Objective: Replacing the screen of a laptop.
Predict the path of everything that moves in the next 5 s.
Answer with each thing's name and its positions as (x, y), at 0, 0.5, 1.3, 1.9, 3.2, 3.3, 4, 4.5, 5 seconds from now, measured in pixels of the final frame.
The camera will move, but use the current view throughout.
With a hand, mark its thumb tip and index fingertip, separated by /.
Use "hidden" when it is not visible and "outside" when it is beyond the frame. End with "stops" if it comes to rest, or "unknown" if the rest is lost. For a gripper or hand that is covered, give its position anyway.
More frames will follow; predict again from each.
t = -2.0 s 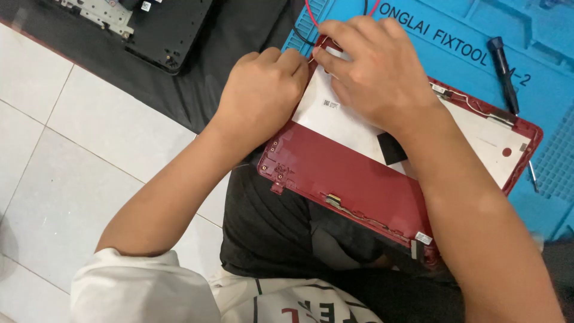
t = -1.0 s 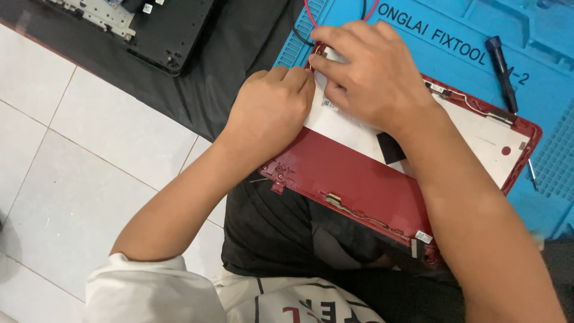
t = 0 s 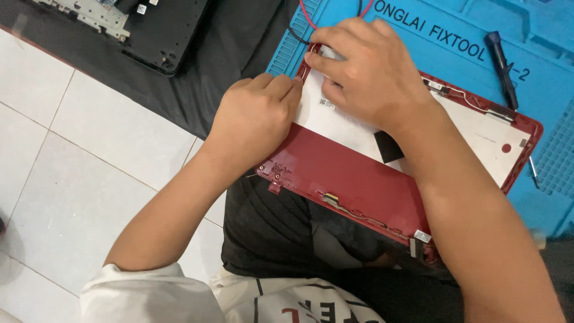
thin white antenna cable: (304, 75) (301, 78) (294, 85) (290, 94) (296, 103) (293, 103) (287, 100) (286, 108) (285, 109)
left hand: (288, 103)/(293, 87) (282, 106)/(287, 89) (276, 111)/(287, 85) (277, 122)/(286, 98) (292, 124)/(302, 113) (285, 126)/(296, 114) (276, 127)/(284, 107) (278, 136)/(279, 120) (277, 135)/(280, 117)
right hand: (333, 76)/(316, 64) (334, 76)/(314, 65) (323, 94)/(307, 85) (318, 100)/(298, 91) (311, 97)/(300, 90) (307, 96)/(300, 90) (316, 97)/(294, 92) (313, 95)/(303, 89) (314, 103)/(297, 93)

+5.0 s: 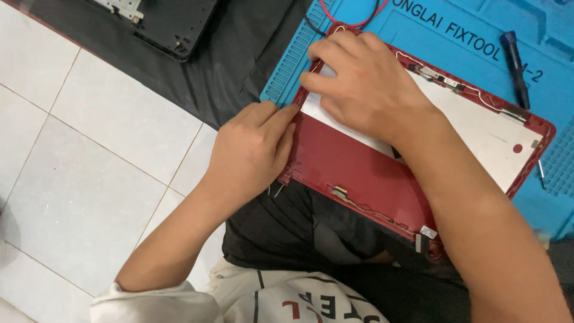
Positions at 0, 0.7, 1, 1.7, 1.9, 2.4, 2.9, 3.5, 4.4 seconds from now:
thin white antenna cable: (300, 100) (298, 101) (296, 101) (298, 103) (297, 104) (293, 118) (287, 118) (282, 125) (276, 139)
left hand: (291, 126)/(295, 108) (281, 128)/(289, 107) (272, 119)/(286, 103) (280, 133)/(292, 109) (282, 137)/(292, 110) (286, 150)/(292, 130) (273, 149)/(284, 126) (266, 155)/(277, 132) (261, 173)/(272, 147)
right hand: (327, 96)/(312, 85) (328, 99)/(309, 94) (327, 98)/(309, 94) (327, 100)/(311, 93) (325, 102)/(309, 94) (319, 115)/(298, 104) (316, 118)/(300, 110) (313, 127)/(295, 118) (299, 150)/(284, 139)

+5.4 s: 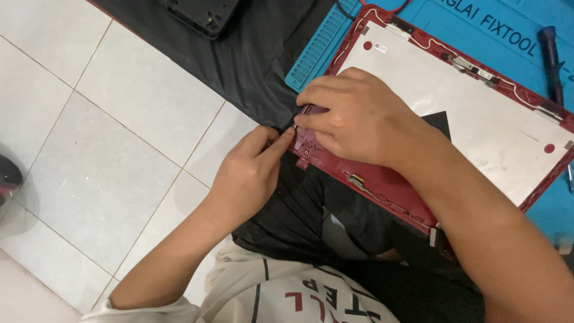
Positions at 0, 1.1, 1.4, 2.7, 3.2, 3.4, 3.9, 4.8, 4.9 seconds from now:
thin white antenna cable: (296, 125) (292, 132) (294, 134) (302, 154) (299, 149) (308, 144) (305, 138) stops
left hand: (279, 155)/(294, 129) (276, 160)/(287, 140) (289, 167)/(295, 150) (287, 153)/(298, 140) (285, 147)/(292, 140) (288, 143)/(298, 134) (290, 144)/(297, 137) (291, 146)/(301, 129) (291, 147)/(300, 130)
right hand: (316, 131)/(303, 123) (315, 135)/(308, 125) (313, 136)/(309, 128) (306, 170)/(313, 157) (303, 159)/(308, 155) (315, 153)/(318, 148) (313, 139)/(315, 133) stops

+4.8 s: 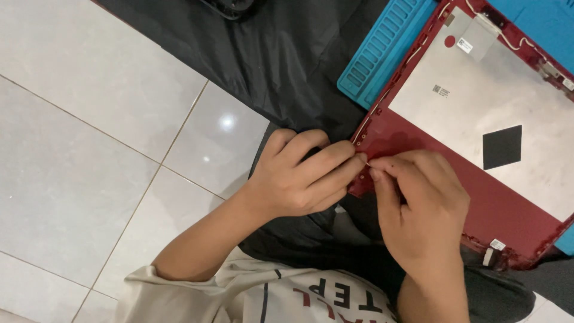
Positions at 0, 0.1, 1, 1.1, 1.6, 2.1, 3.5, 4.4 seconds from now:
thin white antenna cable: (367, 163) (364, 162) (349, 154) stops
left hand: (342, 172)/(359, 155) (342, 173)/(358, 155) (347, 173)/(360, 155) (347, 171)/(361, 156) (341, 169)/(360, 161) (347, 171)/(360, 166) (347, 173)/(367, 164) (351, 175)/(366, 163)
right hand: (375, 168)/(377, 160) (374, 165)/(376, 160) (370, 165)/(372, 162) (369, 170)/(373, 166) (375, 172)/(379, 166) (379, 168)/(382, 159) (380, 169)/(380, 164) (373, 181)/(382, 178)

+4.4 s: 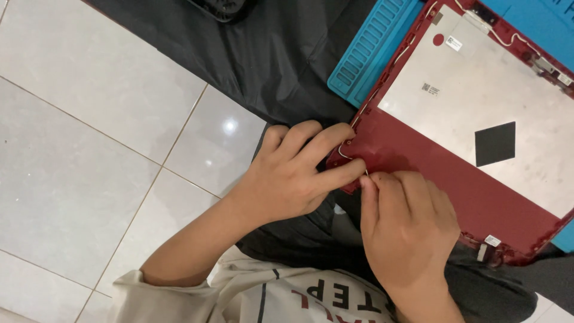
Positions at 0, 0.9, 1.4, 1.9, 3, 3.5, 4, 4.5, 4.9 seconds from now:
thin white antenna cable: (343, 155) (341, 147) (348, 136) (356, 115) (344, 150) stops
left hand: (343, 174)/(358, 162) (340, 178)/(358, 162) (340, 174)/(363, 159) (348, 176)/(362, 158) (340, 187)/(361, 158) stops
right hand: (365, 180)/(374, 177) (371, 184)/(375, 172) (368, 185)/(371, 177) (360, 194)/(368, 174) (355, 206)/(366, 173) (347, 204)/(363, 173) (351, 205)/(363, 174) (350, 203)/(363, 174) (349, 205)/(359, 182)

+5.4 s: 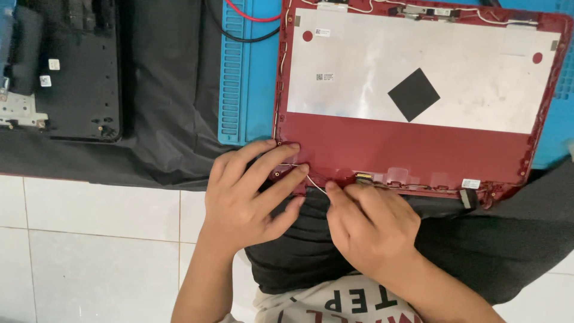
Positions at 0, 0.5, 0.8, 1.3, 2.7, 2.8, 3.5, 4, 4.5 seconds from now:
left hand: (299, 195)/(303, 168) (300, 194)/(308, 167) (301, 194)/(309, 168) (302, 194)/(309, 166) (301, 207)/(295, 206) (301, 208)/(295, 205) (311, 201)/(298, 206) (306, 206)/(298, 205) (296, 212)/(297, 210)
right hand: (336, 195)/(330, 186) (321, 208)/(332, 191) (330, 241)/(339, 225) (327, 210)/(311, 207) (347, 200)/(336, 183) (337, 192)/(319, 171) (338, 196)/(316, 178) (334, 196)/(308, 178) (331, 202)/(307, 181)

